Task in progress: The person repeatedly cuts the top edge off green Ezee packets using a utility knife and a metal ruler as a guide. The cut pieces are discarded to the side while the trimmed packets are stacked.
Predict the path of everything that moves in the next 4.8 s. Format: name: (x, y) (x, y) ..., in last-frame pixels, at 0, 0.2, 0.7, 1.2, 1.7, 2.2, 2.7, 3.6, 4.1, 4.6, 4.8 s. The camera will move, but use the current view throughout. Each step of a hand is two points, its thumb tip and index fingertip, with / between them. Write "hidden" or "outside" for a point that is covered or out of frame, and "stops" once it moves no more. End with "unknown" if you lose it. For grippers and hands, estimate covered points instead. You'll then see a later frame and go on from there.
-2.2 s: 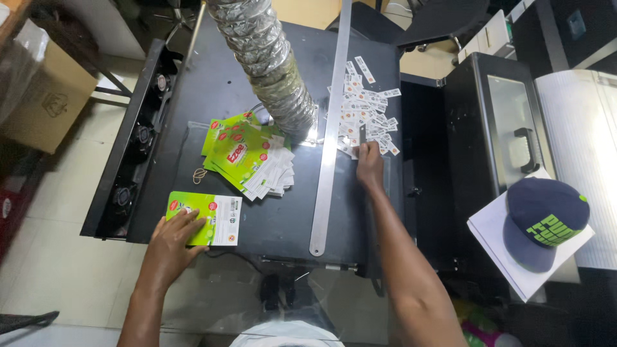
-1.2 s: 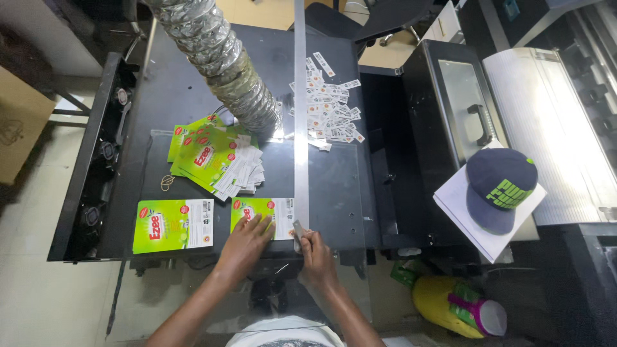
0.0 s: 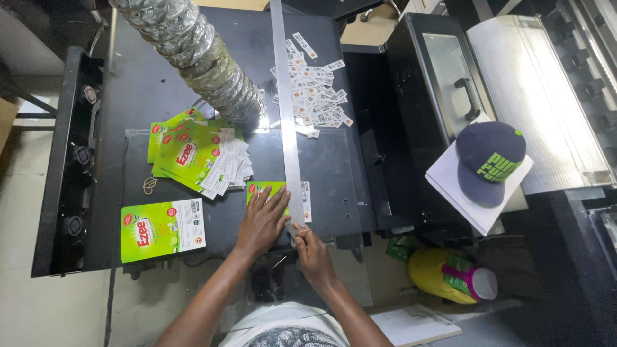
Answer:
utility knife blade: (292, 230) (292, 231) (289, 231) (302, 239) (300, 243) (299, 243) (300, 243) (305, 242) (305, 190) (301, 193) (302, 197)
long metal ruler: (287, 115) (286, 116) (286, 117) (288, 125) (288, 126) (288, 126) (288, 127) stops
left hand: (289, 218)/(290, 192) (290, 217)/(290, 192) (291, 216)/(288, 193) (289, 216)/(288, 192) (290, 217)/(288, 192) (290, 216)/(288, 192) (289, 215)/(288, 192) (295, 238)/(291, 187) stops
right hand: (298, 238)/(296, 239) (297, 238)/(296, 238) (294, 236)/(295, 242) (306, 250)/(303, 242) (303, 255)/(301, 251) (303, 254)/(302, 251) (303, 254)/(302, 252) (308, 252)/(306, 249) (306, 199)/(310, 188) (299, 193)/(298, 185) (301, 194)/(299, 188)

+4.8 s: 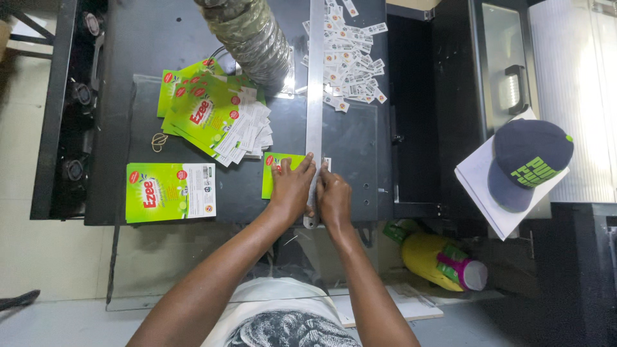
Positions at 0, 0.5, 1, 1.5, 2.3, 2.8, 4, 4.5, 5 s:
utility knife blade: (321, 177) (319, 196) (317, 225) (331, 209) (312, 211) (311, 210) (347, 135) (351, 195) (341, 205)
green Ezee packet: (296, 177) (294, 178) (288, 179) (286, 181) (273, 193) (208, 121) (213, 124) stops
green Ezee packet: (171, 192) (171, 192) (171, 192) (171, 192) (171, 192) (171, 192) (171, 192) (250, 197) (285, 187)
left hand: (309, 216)/(313, 164) (307, 213)/(311, 165) (308, 214)/(310, 166) (309, 219)/(310, 166) (285, 211)/(267, 184) (225, 140)/(194, 108) (159, 222)/(166, 204) (256, 218)/(263, 213) (291, 208)/(297, 185)
right hand: (321, 174)/(319, 166) (316, 200)/(315, 190) (315, 236)/(315, 219) (331, 222)/(334, 214) (312, 222)/(310, 220) (310, 224)/(308, 225) (355, 120)/(352, 121) (350, 198)/(347, 195) (343, 206)/(342, 207)

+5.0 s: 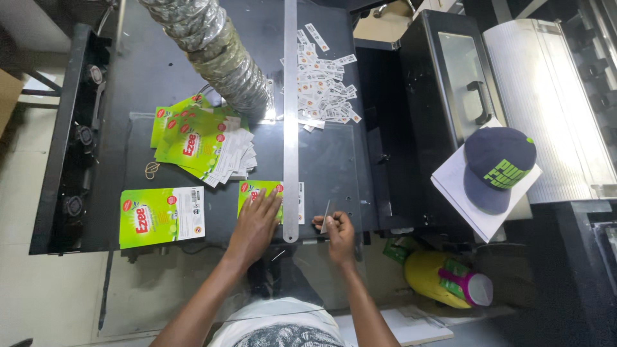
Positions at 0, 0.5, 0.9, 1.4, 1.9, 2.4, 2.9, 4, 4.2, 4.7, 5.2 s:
utility knife blade: (326, 216) (322, 213) (314, 210) (310, 211) (311, 210) (312, 210) (312, 210) (304, 183) (304, 190) (303, 210) (303, 239)
left hand: (277, 221)/(282, 199) (294, 216)/(291, 190) (294, 216)/(289, 189) (295, 216)/(291, 188) (294, 215)/(292, 188) (295, 215)/(292, 188) (296, 222)/(291, 187) (294, 232)/(294, 182) stops
right hand: (328, 216)/(327, 218) (324, 223)/(326, 213) (301, 228)/(309, 207) (297, 233)/(306, 206) (297, 233)/(307, 206) (297, 232)/(309, 203) (297, 232)/(309, 205) (300, 185)/(301, 176) (301, 194)/(302, 184) (301, 215)/(301, 204) (301, 249)/(299, 234)

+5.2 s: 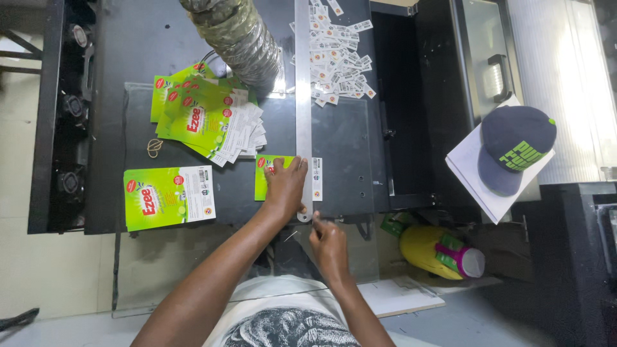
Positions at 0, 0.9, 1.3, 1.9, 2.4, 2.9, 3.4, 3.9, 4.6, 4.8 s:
utility knife blade: (315, 222) (339, 194) (324, 201) (319, 213) (320, 201) (321, 205) (340, 175) (333, 83) (359, 174) (358, 188)
green Ezee packet: (286, 178) (283, 180) (271, 190) (272, 195) (267, 189) (222, 130) (209, 119) stops
green Ezee packet: (170, 198) (170, 198) (170, 198) (170, 198) (170, 198) (170, 198) (170, 198) (175, 202) (174, 189) (216, 191)
white packet edge strip: (317, 179) (336, 181) (336, 182) (336, 182) (336, 182) (336, 182) (334, 169) (334, 88) hidden hidden
left hand: (302, 213)/(303, 164) (303, 215)/(304, 164) (299, 207)/(293, 188) (278, 211)/(263, 184) (285, 210)/(250, 179) (229, 157)/(218, 128) (207, 162)/(187, 135) (176, 238)/(177, 209) (164, 225)/(173, 216) (201, 214)/(222, 203)
right hand: (313, 231)/(311, 216) (338, 203)/(340, 196) (324, 212)/(326, 205) (321, 213)/(321, 206) (320, 214)/(319, 208) (322, 215)/(321, 211) (342, 177)/(337, 180) (330, 87)/(330, 90) (357, 176)/(353, 175) (355, 191)/(353, 190)

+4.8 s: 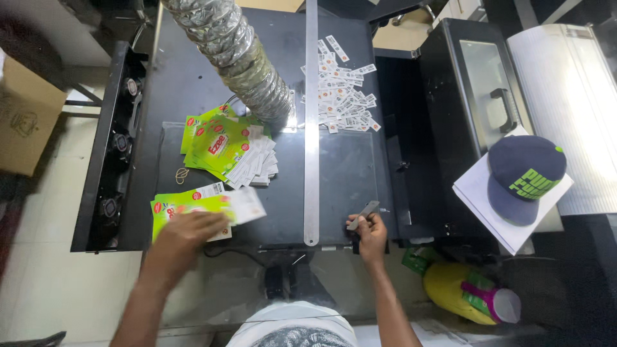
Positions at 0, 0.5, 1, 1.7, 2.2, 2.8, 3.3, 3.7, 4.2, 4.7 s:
utility knife blade: (363, 214) (357, 215) (348, 216) (325, 226) stops
green Ezee packet: (227, 211) (288, 205) (296, 199) stops
left hand: (212, 231)/(231, 222) (282, 223)/(284, 225) (314, 217)/(310, 189) stops
right hand: (361, 217)/(359, 216) (356, 218)/(354, 218) (350, 225)/(353, 212) (311, 249)/(318, 224) stops

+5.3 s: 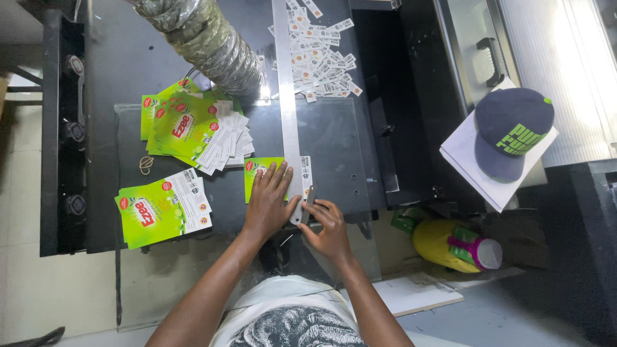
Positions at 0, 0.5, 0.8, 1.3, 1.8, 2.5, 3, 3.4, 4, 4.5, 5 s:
utility knife blade: (308, 205) (320, 197) (311, 171) (304, 170) (305, 205) (308, 176) (306, 181) (308, 220) (315, 173) (304, 165) (305, 191)
left hand: (301, 196)/(293, 170) (299, 211)/(293, 169) stops
right hand: (300, 225)/(302, 203) (319, 205)/(316, 197) (310, 182)/(312, 163) (297, 167)/(298, 164) (300, 209)/(300, 200) (306, 184)/(309, 173) (306, 188)/(304, 177) (310, 229)/(308, 213) (316, 183)/(317, 178) (302, 171)/(301, 160) (301, 199)/(299, 191)

